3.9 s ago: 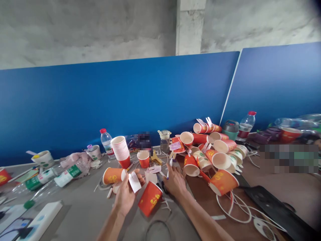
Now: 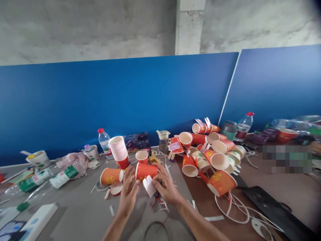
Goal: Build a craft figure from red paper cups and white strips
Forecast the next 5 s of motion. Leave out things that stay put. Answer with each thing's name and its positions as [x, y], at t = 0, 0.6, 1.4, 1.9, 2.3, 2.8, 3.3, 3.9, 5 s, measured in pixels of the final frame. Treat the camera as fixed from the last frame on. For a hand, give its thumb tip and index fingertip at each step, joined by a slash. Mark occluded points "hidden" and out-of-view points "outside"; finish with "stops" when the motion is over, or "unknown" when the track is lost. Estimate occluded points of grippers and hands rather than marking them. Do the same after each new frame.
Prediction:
red paper cup with yellow print: [146, 171] [146, 172] [145, 175] [146, 178] [142, 179] [149, 182] [150, 182] [147, 178] [137, 170]
white and red rabbit-eared paper cutout: [149, 186] [148, 187] [157, 172] [157, 177] [149, 187] [158, 170] [152, 174] [149, 177] [131, 168]
left hand: [141, 177]/[138, 178] [145, 179]/[141, 180] [141, 175]/[139, 180] [142, 177]/[141, 177] [143, 175]/[140, 183] [147, 178]/[145, 184] [148, 181]/[145, 184] [149, 180]/[144, 189] [132, 172]/[131, 169]
right hand: [147, 179]/[152, 187] [149, 182]/[151, 188] [159, 168]/[159, 175] [153, 173]/[153, 178] [148, 180]/[153, 186] [158, 167]/[160, 175] [153, 174]/[157, 182] [150, 179]/[153, 184] [165, 175]/[163, 174]

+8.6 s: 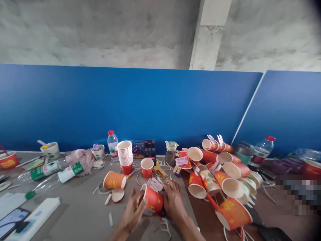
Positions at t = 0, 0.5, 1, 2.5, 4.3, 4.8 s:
left hand: [149, 196]/[148, 204] [135, 187]/[143, 195] [129, 181]/[135, 186] [134, 184]/[135, 185] unknown
right hand: [164, 193]/[158, 186] [167, 191]/[161, 188] [169, 189]/[163, 186] [174, 180]/[172, 178] [172, 180]/[170, 176] [177, 183]/[171, 177]

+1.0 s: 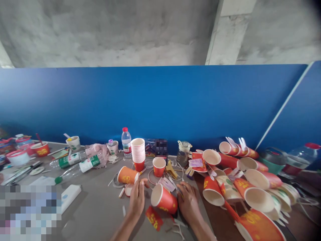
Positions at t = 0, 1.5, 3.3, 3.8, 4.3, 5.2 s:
thin roll of white tape: hidden hidden hidden [167, 208] [156, 198] [154, 195]
right hand: [180, 191]/[174, 186] [186, 182]/[184, 179] [185, 182]/[182, 177] [191, 185]/[184, 178] [167, 203]/[158, 201] [157, 182]/[152, 185]

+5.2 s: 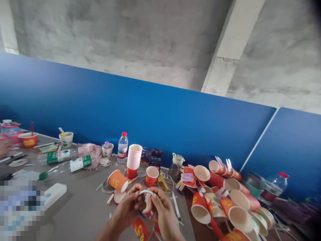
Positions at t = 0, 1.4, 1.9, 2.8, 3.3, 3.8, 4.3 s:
thin roll of white tape: [146, 204] [151, 195] [155, 200] [158, 196] [162, 188] [162, 188] [165, 185]
left hand: [139, 191]/[139, 192] [137, 194]/[141, 189] [138, 197]/[144, 188] [136, 199]/[148, 189] [140, 194]/[142, 189] [139, 192]/[139, 191] [145, 191]/[141, 186]
right hand: [152, 189]/[145, 193] [153, 195]/[150, 194] [146, 202]/[146, 186] [155, 201]/[150, 206] [159, 198]/[157, 206] [159, 197]/[157, 207] [161, 193]/[160, 204]

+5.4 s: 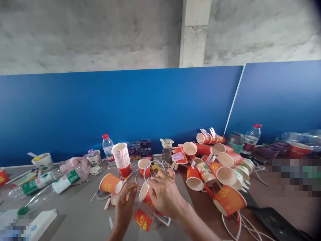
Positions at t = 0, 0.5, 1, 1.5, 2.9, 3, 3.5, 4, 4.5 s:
red paper cup with yellow print: [146, 194] [146, 194] [146, 194] [153, 194] [153, 218] [155, 220] [155, 221] [142, 190] [146, 179]
thin roll of white tape: [153, 172] [153, 177] [177, 158] [177, 174] [175, 176] stops
short strip of white tape: hidden hidden hidden hidden [157, 179] [159, 181] [159, 169] [159, 158] [160, 158]
right hand: [152, 186]/[149, 193] [151, 186]/[152, 195] [177, 164]/[179, 173] [169, 179]/[165, 179] [153, 178]/[146, 171] [154, 177]/[146, 174] [153, 179]/[145, 182] [144, 186]/[151, 160] [148, 182]/[154, 160]

